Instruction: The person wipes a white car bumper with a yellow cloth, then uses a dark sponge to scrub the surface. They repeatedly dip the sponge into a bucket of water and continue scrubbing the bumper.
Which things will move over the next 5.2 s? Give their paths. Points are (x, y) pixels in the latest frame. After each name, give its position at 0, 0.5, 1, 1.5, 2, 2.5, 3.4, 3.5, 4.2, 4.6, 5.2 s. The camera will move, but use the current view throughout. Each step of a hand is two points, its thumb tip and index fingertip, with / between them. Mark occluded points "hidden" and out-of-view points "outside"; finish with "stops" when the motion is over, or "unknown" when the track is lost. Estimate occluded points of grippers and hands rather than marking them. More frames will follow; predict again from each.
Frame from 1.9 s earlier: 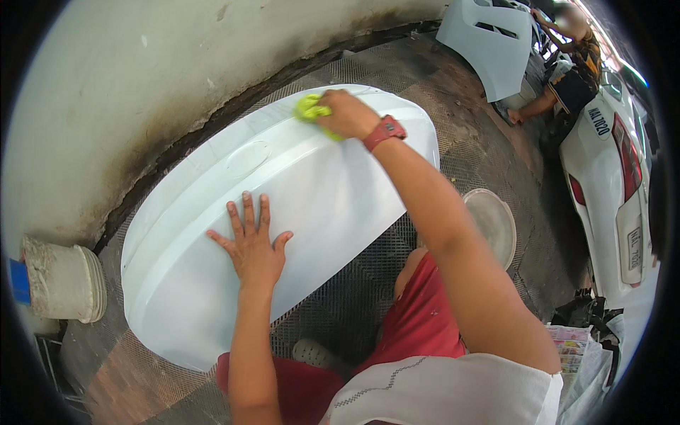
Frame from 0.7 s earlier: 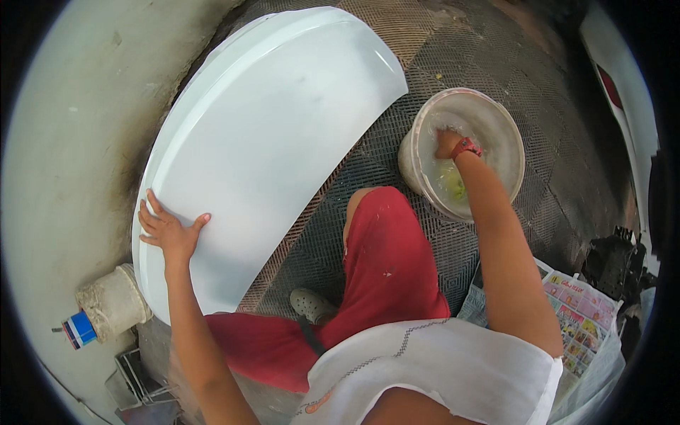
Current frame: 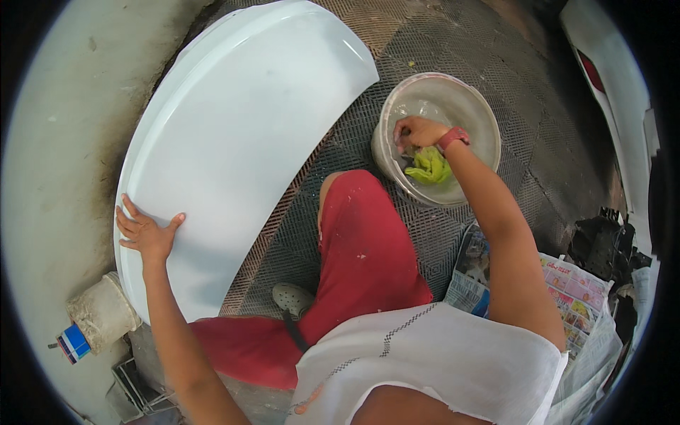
dark sanding sponge: (406, 136) (443, 143) (419, 132) (400, 124) stops
curled olive and black sandpaper sheet: hidden (420, 132) (401, 121) (401, 121) (401, 121) (414, 112) (404, 119) (405, 114) (427, 106) (428, 110) (423, 111)
right hand: (403, 147)/(403, 144) (435, 116)/(453, 125) (417, 116)/(413, 103) (404, 147)/(405, 141) (403, 148)/(403, 143) (416, 117)/(422, 108) (415, 127)/(410, 115) (418, 125)/(414, 111) (435, 98)/(434, 93) (430, 100)/(434, 92) (429, 108)/(429, 99)

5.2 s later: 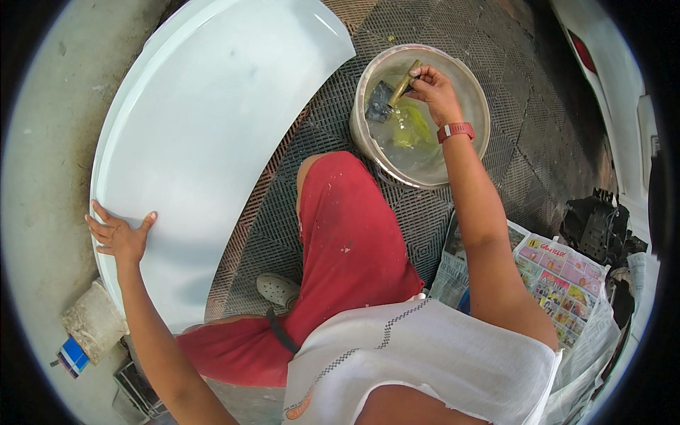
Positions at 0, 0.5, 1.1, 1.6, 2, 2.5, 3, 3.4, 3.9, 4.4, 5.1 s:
dark sanding sponge: (379, 102) (379, 102) (379, 102) (379, 102) (379, 102) (379, 102) hidden hidden hidden (394, 100) (423, 90)
curled olive and black sandpaper sheet: (404, 84) (408, 87) (402, 88) (402, 90) (408, 92) (390, 105) (391, 131) (404, 113) (379, 83) stops
right hand: (411, 82)/(410, 73) (408, 84)/(408, 76) (401, 88)/(403, 78) (393, 89)/(402, 73) (392, 91)/(403, 75) (394, 105)/(388, 94) (397, 130)/(385, 118) (413, 102)/(404, 95) (376, 116)/(370, 107) (386, 106)/(386, 96) (449, 69)/(432, 67)

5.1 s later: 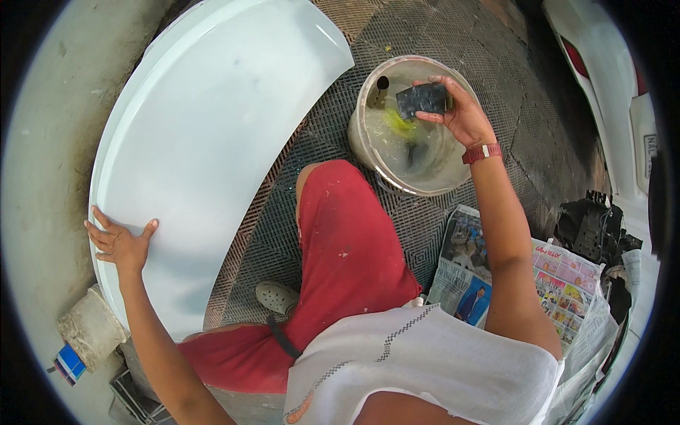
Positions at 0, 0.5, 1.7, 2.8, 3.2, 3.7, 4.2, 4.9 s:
dark sanding sponge: (422, 101) (420, 113) (404, 123) (111, 182) (161, 68) (176, 61) (222, 27) (286, 4)
right hand: (446, 80)/(430, 78) (435, 94)/(422, 86) (408, 104)/(406, 107) (115, 174)/(112, 155) (179, 75)/(159, 51) (180, 74)/(162, 54) (204, 48)/(208, 18) (269, 2)/outside

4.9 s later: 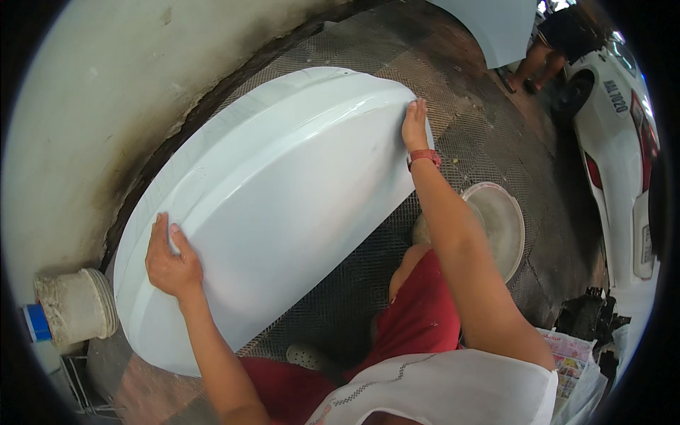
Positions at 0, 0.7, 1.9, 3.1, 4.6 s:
dark sanding sponge: (412, 108) (299, 173) (421, 130) (393, 188) (298, 176)
right hand: (401, 101)/(414, 91) (271, 187)/(311, 148) (420, 114)/(431, 123) (390, 175)/(407, 181) (275, 195)/(309, 156)

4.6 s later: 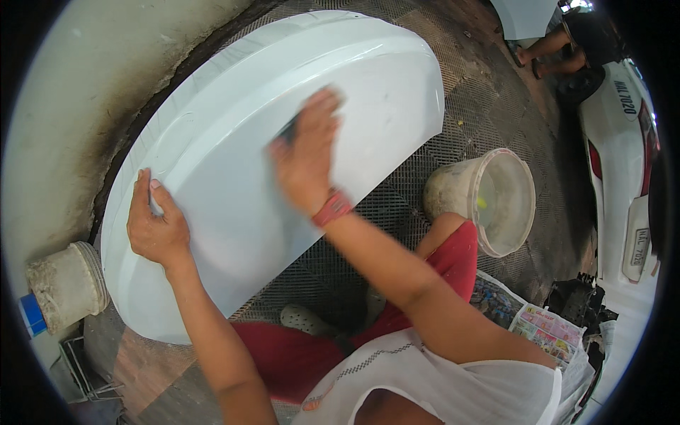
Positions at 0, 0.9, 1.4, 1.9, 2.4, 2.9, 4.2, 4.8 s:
dark sanding sponge: (301, 122) (404, 61) (396, 44) (413, 91) (398, 155) (408, 105) hidden (498, 125)
left hand: (153, 181)/(146, 171) (154, 181)/(148, 170) (149, 186)/(144, 173) (144, 187)/(140, 175) (147, 188)/(141, 175) (153, 183)/(145, 171) (273, 268)/(237, 242) (319, 229)/(305, 205)
right hand: (273, 143)/(314, 100) (387, 44)/(414, 48) (379, 38)/(393, 30) (405, 84)/(425, 89) (397, 148)/(407, 156) (398, 93)/(417, 94) (456, 195)/(455, 187) (511, 127)/(503, 118)

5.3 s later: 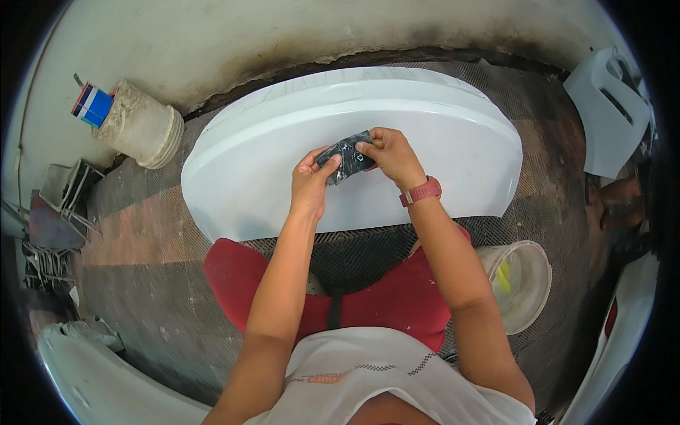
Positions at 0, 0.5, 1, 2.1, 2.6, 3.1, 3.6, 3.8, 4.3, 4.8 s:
dark sanding sponge: (347, 157) (255, 131) (244, 142) (192, 203) (213, 226) (220, 241) (196, 199) (197, 180) (198, 187) (277, 127)
left hand: (331, 151)/(333, 144) (266, 128)/(248, 107) (257, 149)/(242, 129) (188, 195)/(186, 205) (211, 218)/(208, 230) (214, 233)/(216, 247) (196, 189)/(187, 197) (197, 178)/(186, 179) (200, 180)/(188, 177) (296, 133)/(282, 114)
right hand: (356, 145)/(359, 147) (357, 75)/(371, 73) (362, 81)/(373, 84) (369, 78)/(383, 77) (375, 77)/(388, 74) (374, 77)/(385, 74) (372, 78)/(387, 76) (368, 79)/(381, 76) stops

